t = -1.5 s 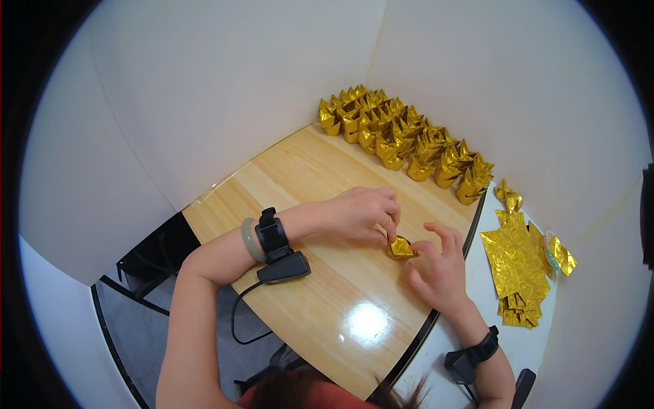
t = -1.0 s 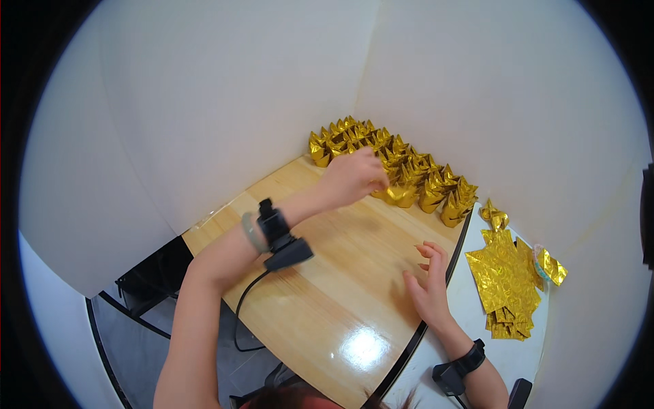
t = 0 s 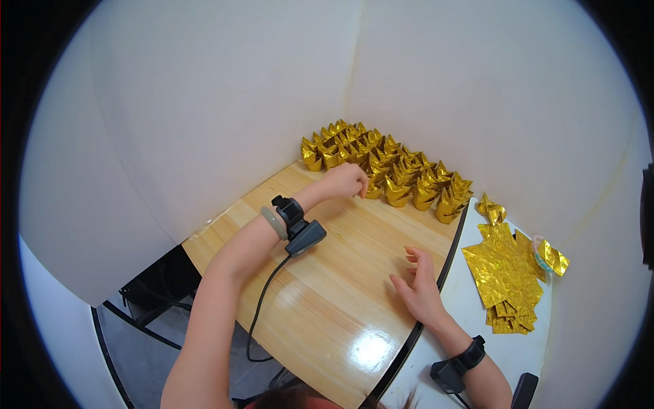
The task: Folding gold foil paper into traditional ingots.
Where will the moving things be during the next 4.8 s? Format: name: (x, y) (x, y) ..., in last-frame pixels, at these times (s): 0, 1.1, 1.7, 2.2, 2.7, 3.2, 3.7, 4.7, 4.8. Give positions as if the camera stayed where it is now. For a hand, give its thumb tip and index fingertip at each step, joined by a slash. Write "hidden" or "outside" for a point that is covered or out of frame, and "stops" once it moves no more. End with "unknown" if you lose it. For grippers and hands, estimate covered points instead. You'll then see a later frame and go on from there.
gold foil paper sheet: (498, 269) (501, 260) (430, 261) (387, 276) (376, 267) (380, 261) (386, 263) (386, 272) (384, 271)
left hand: (357, 184)/(365, 187) (362, 237)/(369, 243) (373, 226)/(378, 226) (362, 262)/(377, 260) (362, 255)/(367, 251) (364, 235)/(367, 249) (366, 254)/(385, 231) (366, 274)/(371, 273) (367, 284)/(372, 279)
right hand: (393, 278)/(408, 250) (484, 284)/(489, 280) (461, 241)/(456, 251) (417, 264)/(433, 234) (415, 291)/(407, 268) (409, 288)/(412, 269) (418, 273)/(426, 245) (409, 294)/(407, 278) (403, 298)/(401, 282)

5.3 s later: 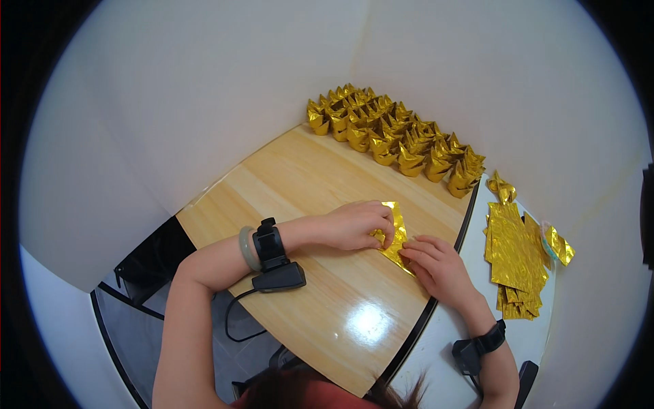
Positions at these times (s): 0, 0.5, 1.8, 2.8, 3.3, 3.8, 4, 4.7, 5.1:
left hand: (378, 249)/(379, 244) (369, 245)/(379, 230) (370, 248)/(380, 235) (366, 254)/(391, 240) unknown
right hand: (413, 267)/(409, 245) (404, 292)/(391, 259) (419, 256)/(424, 246) (410, 292)/(439, 238) (396, 298)/(424, 246) (399, 282)/(407, 241) (406, 271)/(408, 250) (410, 266)/(408, 248) (414, 254)/(412, 242)

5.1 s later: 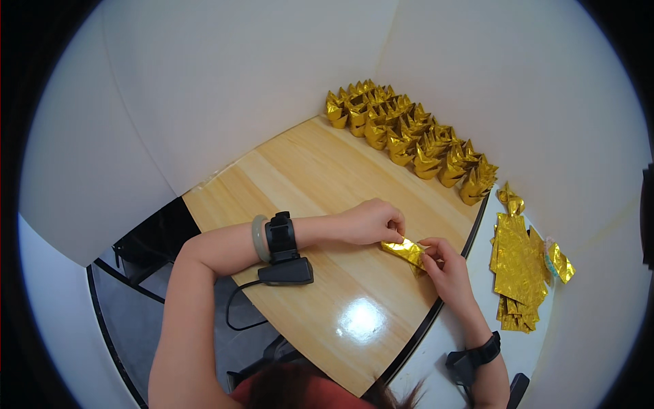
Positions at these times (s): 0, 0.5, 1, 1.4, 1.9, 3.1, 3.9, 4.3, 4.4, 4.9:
left hand: (399, 242)/(396, 238) (396, 251)/(402, 248) (393, 254)/(398, 253) (394, 247)/(399, 246) (388, 267)/(401, 240) (394, 242)/(391, 237) (396, 236)/(401, 233) (398, 249)/(398, 244) (402, 247)/(403, 241) (402, 238)/(407, 240)
right hand: (423, 257)/(421, 245) (423, 257)/(427, 240) (411, 308)/(434, 250) (419, 296)/(424, 261) (415, 269)/(415, 255) (409, 262)/(416, 251) (411, 264)/(417, 252) (413, 261)/(424, 243) (410, 261)/(422, 240) (426, 263)/(423, 251)

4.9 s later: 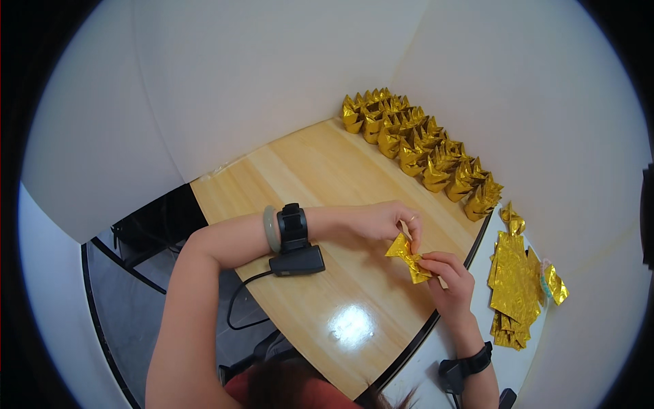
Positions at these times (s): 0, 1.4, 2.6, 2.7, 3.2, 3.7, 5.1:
gold foil paper sheet: (410, 259) (399, 260) (425, 259) (425, 253) (425, 256) (432, 250) (416, 284)
left hand: (409, 248)/(414, 250) (391, 254)/(403, 250) (417, 265)/(417, 262) (417, 261)/(418, 257) (422, 252)/(422, 245) (422, 239)/(426, 236) (401, 278)/(421, 275)
right hand: (430, 274)/(428, 262) (414, 275)/(415, 267) (441, 249)/(430, 257) (437, 251)/(430, 257) (431, 257)/(436, 253) (443, 250)/(432, 242) (434, 290)/(445, 271)

